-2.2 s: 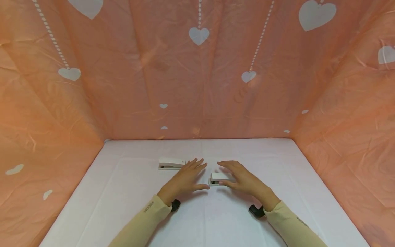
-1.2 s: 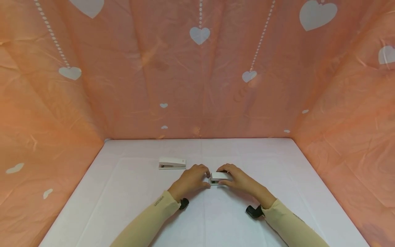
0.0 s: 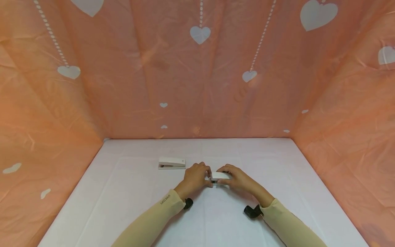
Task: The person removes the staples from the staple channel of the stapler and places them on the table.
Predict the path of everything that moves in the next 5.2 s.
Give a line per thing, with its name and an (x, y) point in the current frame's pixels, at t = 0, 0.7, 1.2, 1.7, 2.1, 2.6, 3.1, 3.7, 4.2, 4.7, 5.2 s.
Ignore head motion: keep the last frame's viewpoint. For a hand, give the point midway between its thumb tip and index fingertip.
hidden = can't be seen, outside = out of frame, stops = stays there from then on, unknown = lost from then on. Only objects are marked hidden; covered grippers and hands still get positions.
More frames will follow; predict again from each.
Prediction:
white stapler: (221, 178) (221, 177) (223, 176) (224, 176) (226, 176) (228, 177) (229, 177) (234, 178) stops
right hand: (215, 179) (215, 178) (217, 175) (222, 172) (227, 171) (234, 170) (237, 169) (248, 170) (251, 174) (249, 173) (236, 174)

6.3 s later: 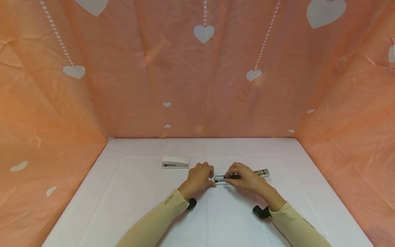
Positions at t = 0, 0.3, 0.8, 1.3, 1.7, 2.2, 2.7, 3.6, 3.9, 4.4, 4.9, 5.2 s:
white stapler: (237, 177) (239, 178) (239, 179) (238, 180) (238, 180) (239, 179) (240, 179) (248, 180) (241, 181) stops
strip of silver staples: (220, 177) (220, 177) (220, 177) (220, 178) (220, 177) (220, 177) (220, 177) (228, 179) (228, 184) (228, 190) stops
right hand: (224, 180) (223, 181) (223, 181) (223, 179) (223, 178) (222, 178) (220, 176) (229, 179) (230, 183) (230, 190) stops

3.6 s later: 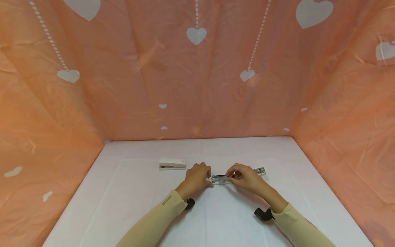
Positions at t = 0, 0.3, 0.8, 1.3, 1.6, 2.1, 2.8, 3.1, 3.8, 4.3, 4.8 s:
strip of silver staples: (224, 179) (225, 184) (225, 190) stops
left hand: (209, 183) (209, 183) (209, 184) (209, 183) (209, 184) (209, 183) (208, 184) (208, 183) (193, 171) (175, 162) (159, 162)
right hand: (225, 179) (227, 183) (226, 189) (227, 191) (228, 192) (228, 193) (228, 192) (227, 188) (216, 176) (207, 171) (193, 167)

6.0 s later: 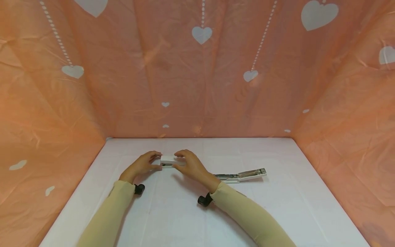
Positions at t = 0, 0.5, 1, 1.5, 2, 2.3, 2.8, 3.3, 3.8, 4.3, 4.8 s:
right hand: (171, 160) (165, 159) (164, 160) (164, 162) (165, 162) (166, 160) (167, 158) (169, 155) (173, 153) (178, 153) (182, 153)

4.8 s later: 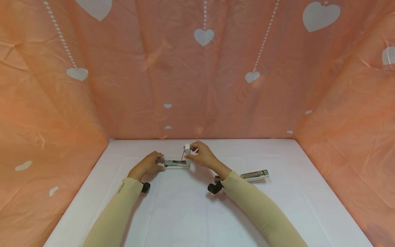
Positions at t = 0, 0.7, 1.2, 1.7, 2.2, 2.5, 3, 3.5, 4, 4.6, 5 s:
right hand: (184, 154) (191, 155) (195, 156) (200, 160) (194, 158) (187, 158) (177, 162) (172, 163) stops

